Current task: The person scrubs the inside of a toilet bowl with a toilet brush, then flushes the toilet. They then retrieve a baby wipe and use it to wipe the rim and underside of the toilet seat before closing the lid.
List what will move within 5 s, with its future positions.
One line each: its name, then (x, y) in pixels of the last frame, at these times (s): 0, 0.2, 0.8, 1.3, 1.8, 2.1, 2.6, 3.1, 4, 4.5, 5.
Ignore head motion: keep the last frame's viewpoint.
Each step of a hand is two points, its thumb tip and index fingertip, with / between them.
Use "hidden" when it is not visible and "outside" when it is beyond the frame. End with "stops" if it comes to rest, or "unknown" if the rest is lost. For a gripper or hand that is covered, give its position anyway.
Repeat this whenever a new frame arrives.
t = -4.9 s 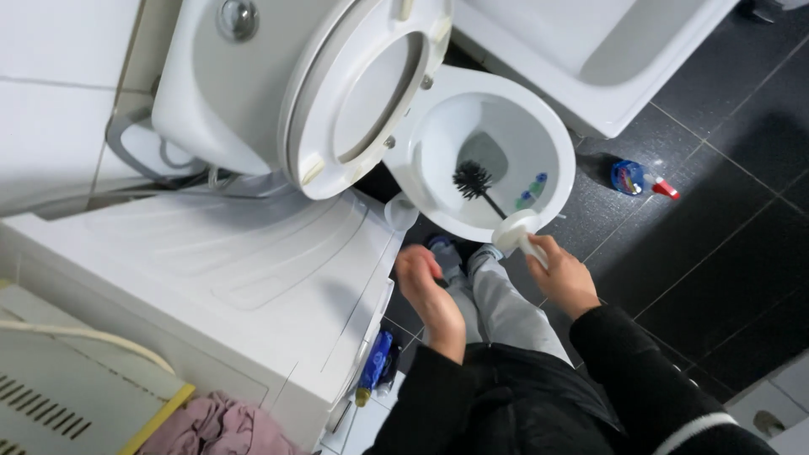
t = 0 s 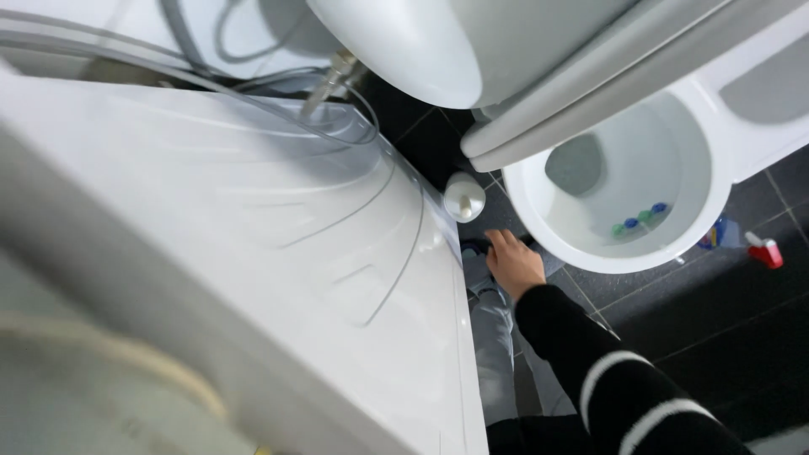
right hand: (491, 251)/(487, 234) (512, 268)/(507, 250) (552, 346)/(542, 329) (552, 389)/(531, 376) (566, 435)/(546, 431) (567, 436)/(548, 429) outside/(535, 449) outside/(531, 448) outside outside outside

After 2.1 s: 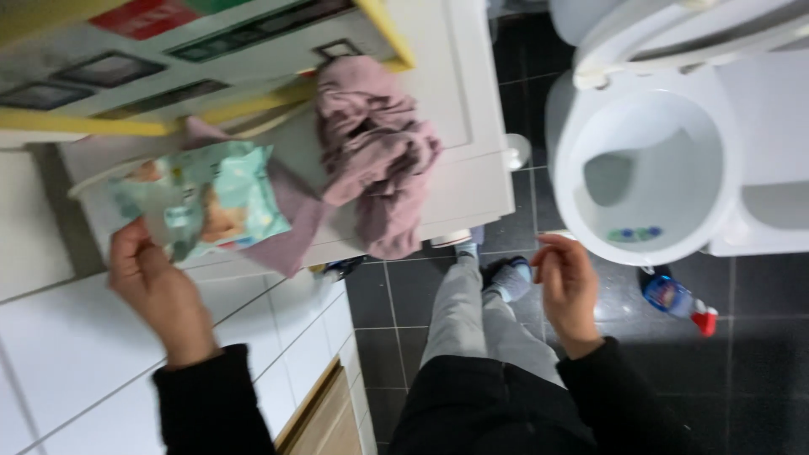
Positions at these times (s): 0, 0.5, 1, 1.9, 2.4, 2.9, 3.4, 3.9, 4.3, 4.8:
teal pack of baby wipes: (202, 200) (206, 205) (209, 202) (194, 224) (261, 234) (304, 252) (325, 269) (393, 313) (541, 317) (614, 337)
white wet wipe: hidden hidden hidden hidden hidden (309, 303) (351, 341) (401, 387) (551, 372) (626, 372)
left hand: (155, 252)/(154, 226) (190, 228)/(192, 236) (200, 236)/(198, 221) (90, 254)/(94, 255) (214, 270)/(217, 271) (290, 310)/(293, 308) (332, 345)/(328, 345) (395, 370)/(384, 363) (542, 364)/(538, 362) (617, 354)/(608, 352)
right hand: (549, 254)/(539, 241) (535, 262)/(523, 251) (528, 268)/(516, 255) (528, 263)/(516, 252) (395, 321)/(380, 299) (320, 305)/(351, 257) (344, 299)/(367, 252) (402, 356)/(433, 299) (532, 351)/(566, 306) (593, 355)/(623, 321)

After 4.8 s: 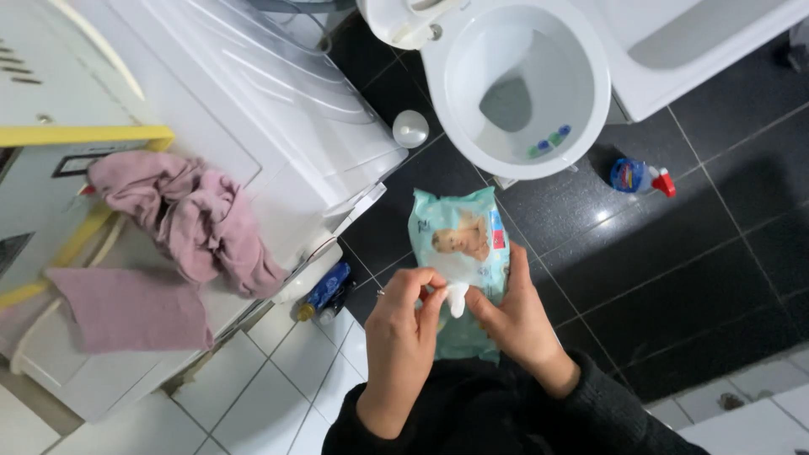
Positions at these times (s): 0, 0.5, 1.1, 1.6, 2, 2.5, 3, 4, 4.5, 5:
teal pack of baby wipes: (460, 268) (471, 245) (468, 235) (468, 238) (472, 236) (475, 237) (480, 234) (487, 243) (515, 246) (484, 247)
white wet wipe: (456, 298) (465, 272) (465, 263) (467, 266) (468, 274) (475, 270) (482, 265) (496, 294) (420, 279) (457, 363)
left hand: (437, 288)/(439, 289) (462, 263)/(457, 264) (460, 267)/(457, 265) (457, 266)/(456, 273) (459, 274)/(463, 270) (462, 279)/(476, 268) (486, 290)/(491, 282) (489, 351)/(496, 350) (356, 290)/(363, 293) (492, 304)/(483, 290)
right hand: (468, 289)/(492, 243) (474, 269)/(507, 228) (474, 261)/(505, 219) (476, 254)/(504, 216) (483, 252)/(504, 220) (474, 261)/(502, 220) (484, 255)/(507, 225) (506, 246)/(514, 233) (511, 244)/(530, 222) (499, 266)/(518, 238)

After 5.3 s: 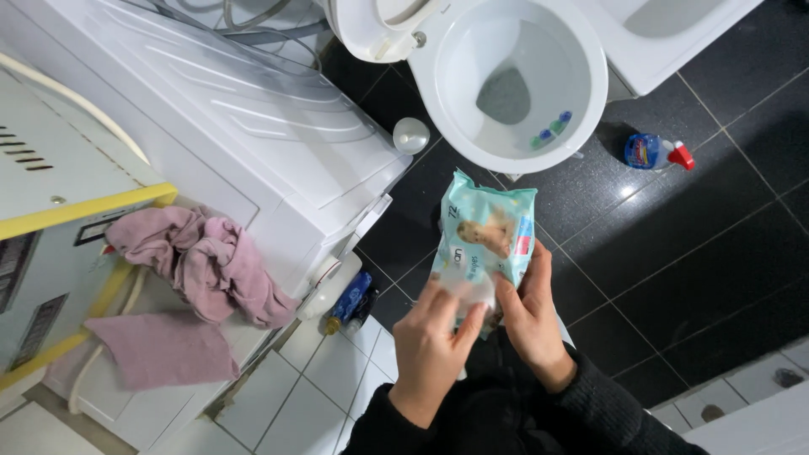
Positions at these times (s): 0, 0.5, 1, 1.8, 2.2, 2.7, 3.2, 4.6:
teal pack of baby wipes: (483, 248) (451, 231) (327, 212) outside hidden hidden hidden hidden
white wet wipe: (461, 373) hidden hidden (232, 397) (335, 307) (441, 219) (486, 171) outside
left hand: (483, 305)/(470, 288) (464, 302)/(448, 283) (348, 353)/(327, 315) (171, 385)/(206, 363) (309, 292)/(323, 285) (430, 229)/(423, 218) (479, 190)/(482, 168) (439, 176)/(449, 175)
right hand: (500, 276)/(519, 239) (480, 274)/(493, 242) (372, 229)/(370, 190) outside (314, 296)/(305, 270) (463, 217)/(454, 220) (483, 189)/(481, 163) outside

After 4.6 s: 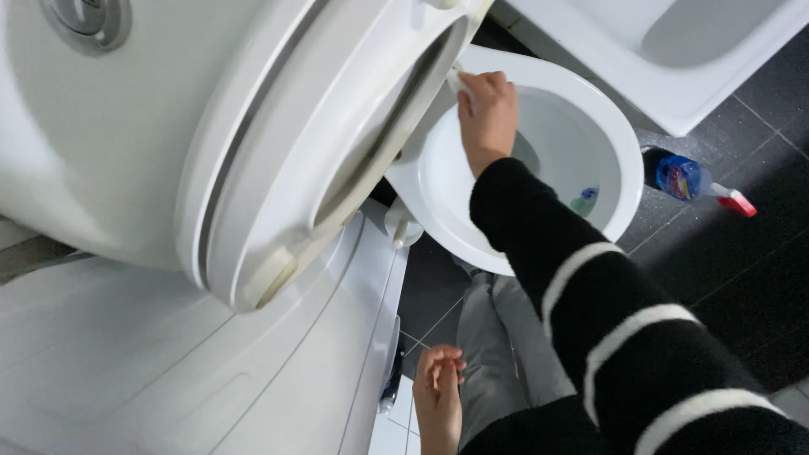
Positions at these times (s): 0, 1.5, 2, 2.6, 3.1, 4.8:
white wet wipe: (458, 83) (500, 244) (535, 242) (509, 91) (429, 155) (456, 113)
left hand: (447, 362)/(459, 356) (469, 364)/(481, 363) (478, 358)/(491, 358) (468, 355)/(480, 358) (476, 356)/(490, 360) (476, 364)/(489, 364)
right hand: (465, 94)/(462, 77) (505, 271)/(495, 245) (520, 262)/(526, 256) (517, 91)/(505, 90) (435, 175)/(436, 160) (465, 142)/(461, 124)

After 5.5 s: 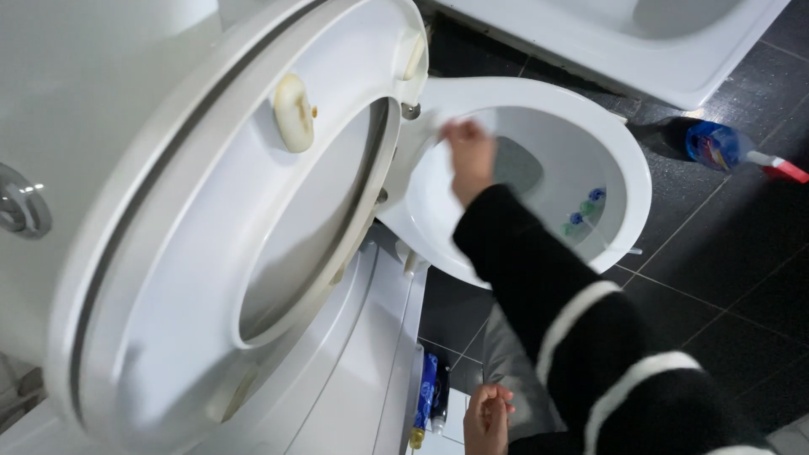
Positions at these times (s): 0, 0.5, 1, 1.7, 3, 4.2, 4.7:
white wet wipe: (441, 131) (568, 255) (516, 259) (551, 277) (420, 112) (217, 212) (248, 208)
blue and green toilet rim freshener: (583, 212) (583, 212) (583, 212) (550, 243) hidden (537, 359) (537, 359)
left hand: (497, 396)/(509, 396) (507, 395)/(520, 395) (514, 402)/(525, 401) (523, 406)/(535, 405) (494, 406)/(510, 403) outside outside
right hand: (450, 128)/(452, 135) (563, 281)/(557, 272) (531, 276)/(527, 269) (571, 291)/(554, 270) (439, 135)/(424, 108) (239, 307)/(167, 272) (209, 355)/(173, 257)

